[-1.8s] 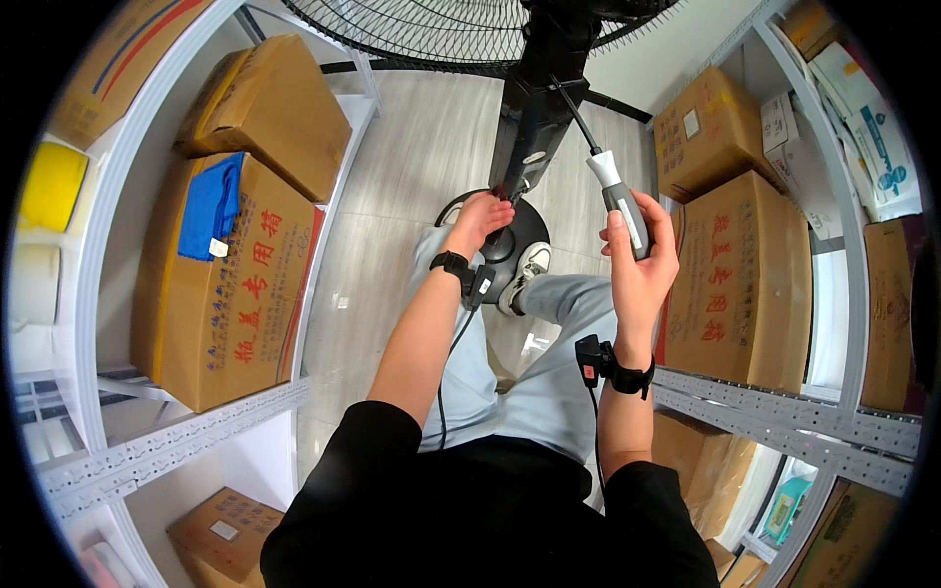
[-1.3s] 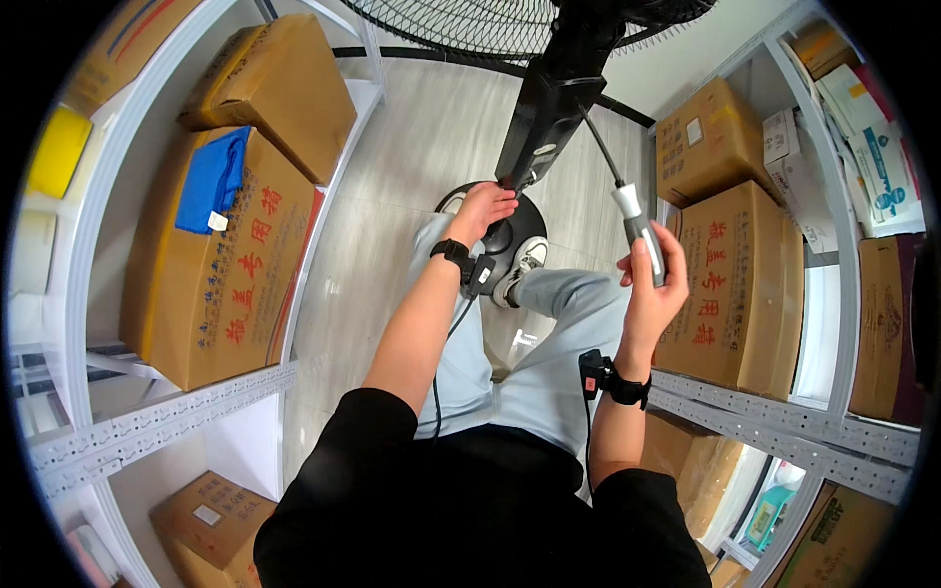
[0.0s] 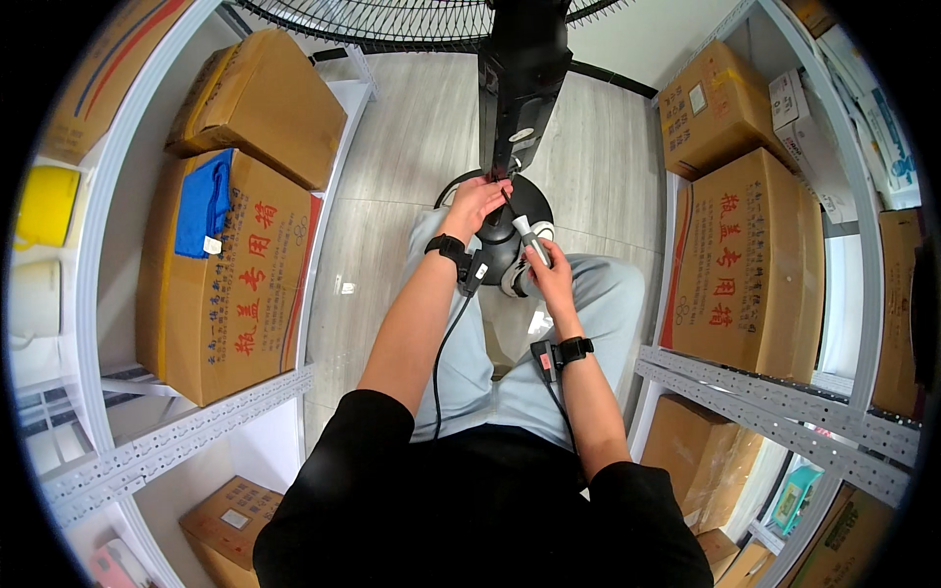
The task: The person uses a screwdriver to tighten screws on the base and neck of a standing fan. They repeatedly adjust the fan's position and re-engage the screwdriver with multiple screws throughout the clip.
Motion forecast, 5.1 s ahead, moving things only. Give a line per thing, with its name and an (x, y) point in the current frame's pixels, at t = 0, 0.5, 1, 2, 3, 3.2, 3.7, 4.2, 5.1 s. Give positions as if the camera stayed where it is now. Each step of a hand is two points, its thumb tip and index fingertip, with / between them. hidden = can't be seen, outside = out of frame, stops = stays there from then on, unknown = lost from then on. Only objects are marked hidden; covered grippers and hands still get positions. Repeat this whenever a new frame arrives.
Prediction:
right hand: (527, 249)/(533, 242) (533, 246)/(524, 238) (522, 250)/(523, 236) (528, 251)/(533, 233) (542, 242)/(524, 248) (542, 243)/(530, 245) (538, 245)/(529, 243) (542, 243)/(531, 240) (549, 241)/(533, 237)

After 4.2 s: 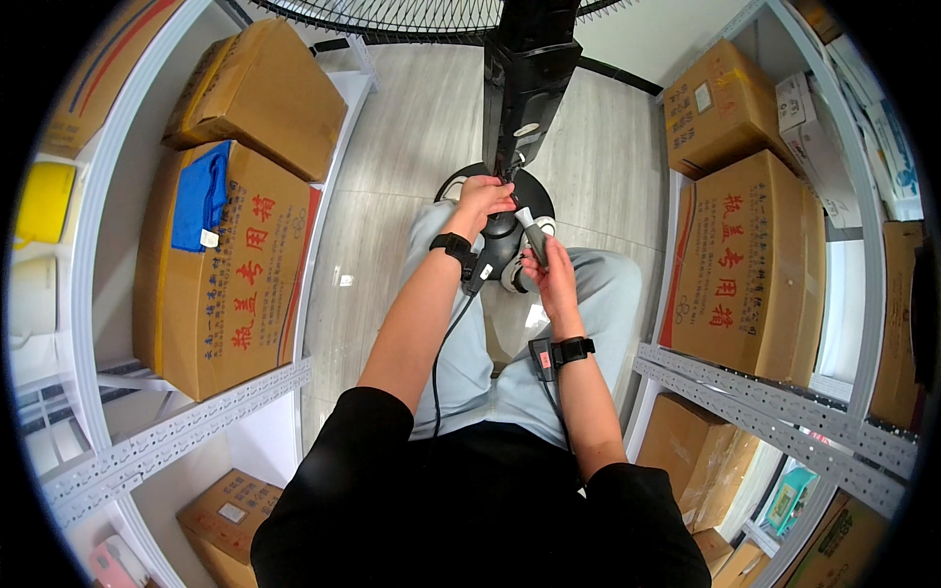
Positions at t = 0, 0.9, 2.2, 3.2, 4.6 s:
screwdriver with grey and white handle: (526, 220) (525, 222) (521, 224) (520, 224) (563, 207)
right hand: (547, 241)/(536, 237) (554, 239)/(537, 234) (546, 242)/(534, 233) (535, 243)/(532, 233) (577, 228)/(580, 216)

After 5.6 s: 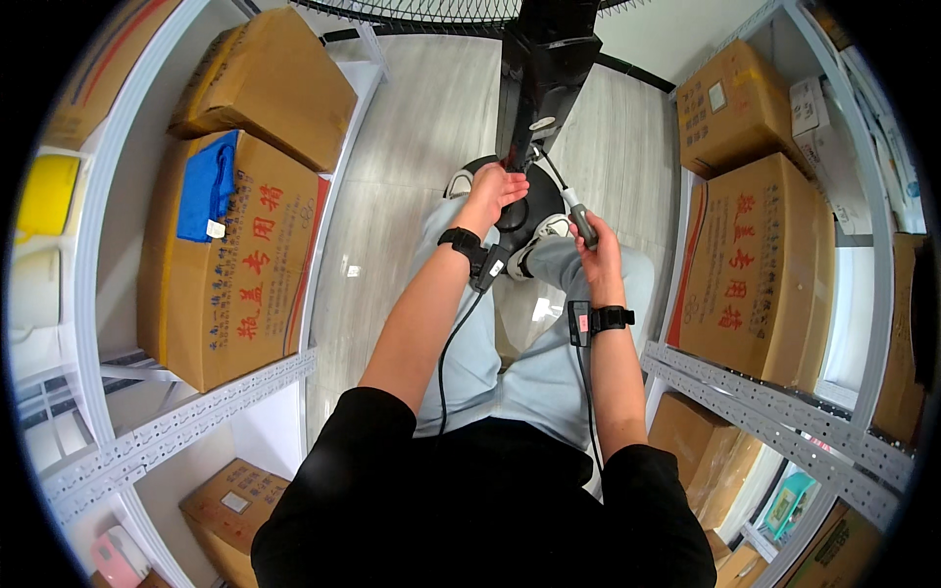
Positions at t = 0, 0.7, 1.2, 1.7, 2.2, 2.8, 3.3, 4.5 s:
left hand: (505, 174)/(510, 169) (511, 175)/(487, 146) (502, 175)/(486, 144) (507, 171)/(514, 167) (542, 167)/(549, 173) stops
right hand: (588, 215)/(578, 210) (588, 213)/(579, 207) (582, 213)/(579, 202) (585, 211)/(579, 202) (570, 216)/(567, 206) (579, 211)/(563, 211) (569, 214)/(564, 214) (562, 218)/(574, 204)

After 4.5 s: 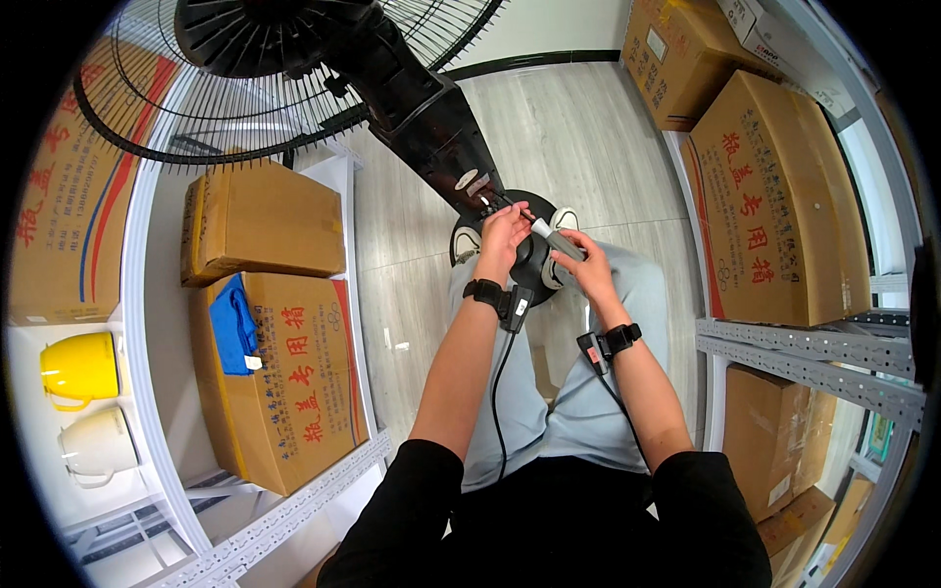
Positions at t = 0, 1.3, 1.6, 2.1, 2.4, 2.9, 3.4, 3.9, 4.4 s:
right hand: (553, 251)/(561, 232) (557, 243)/(559, 238) (558, 239)/(551, 247) (565, 236)/(558, 234) stops

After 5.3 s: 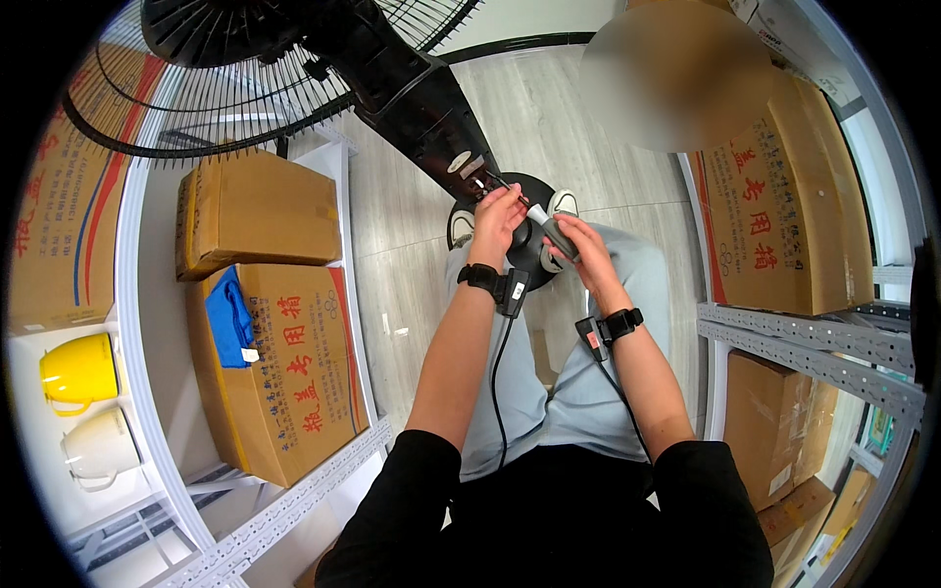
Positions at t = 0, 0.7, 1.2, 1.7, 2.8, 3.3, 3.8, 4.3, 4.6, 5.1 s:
screwdriver with grey and white handle: (540, 216) (551, 225) (562, 238) (527, 228) (517, 221) stops
left hand: (515, 187)/(513, 187) (500, 187)/(507, 182) (493, 190)/(499, 188) (466, 195)/(476, 195) (476, 189)/(491, 186) (485, 189)/(504, 190) (493, 190)/(504, 194) (489, 193)/(503, 197) stops
right hand: (563, 221)/(553, 217) (567, 241)/(564, 226) (584, 257)/(580, 240) (550, 248)/(548, 227) (540, 237)/(534, 222) (542, 240)/(536, 233) (543, 239)/(539, 232) (549, 243)/(547, 233) (555, 241)/(537, 247) (556, 238)/(540, 237)

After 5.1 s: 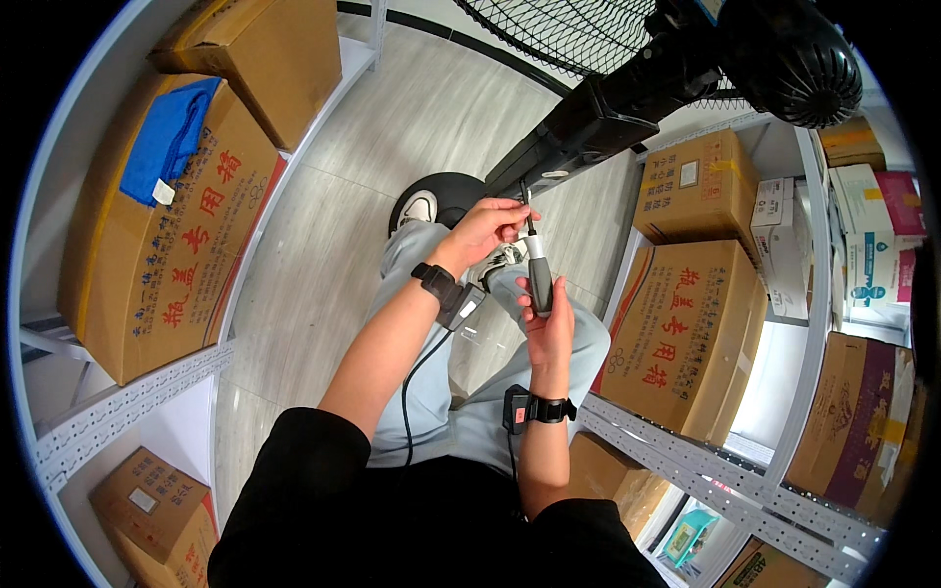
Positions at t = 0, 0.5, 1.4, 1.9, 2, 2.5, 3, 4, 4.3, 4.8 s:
screwdriver with grey and white handle: (535, 247) (536, 248) (536, 247) (537, 249) (536, 250) (538, 250) (539, 250) (536, 250) (534, 253) (534, 275)
left hand: (527, 206)/(536, 218) (530, 208)/(537, 217) (533, 212)/(536, 222) (539, 220)/(535, 227) (539, 220)/(534, 227) (536, 219)/(536, 228) (534, 217)/(536, 226) (532, 221)/(537, 225) (526, 218)/(541, 221) (514, 192)/(530, 208)
right hand: (557, 280)/(537, 268) (555, 279)/(543, 265) (557, 275)/(542, 259) (560, 273)/(545, 259) (559, 273)/(545, 258) (562, 274)/(545, 256) (562, 273)/(545, 256) (559, 273)/(544, 253) (544, 274)/(534, 256) (537, 301)/(538, 281)

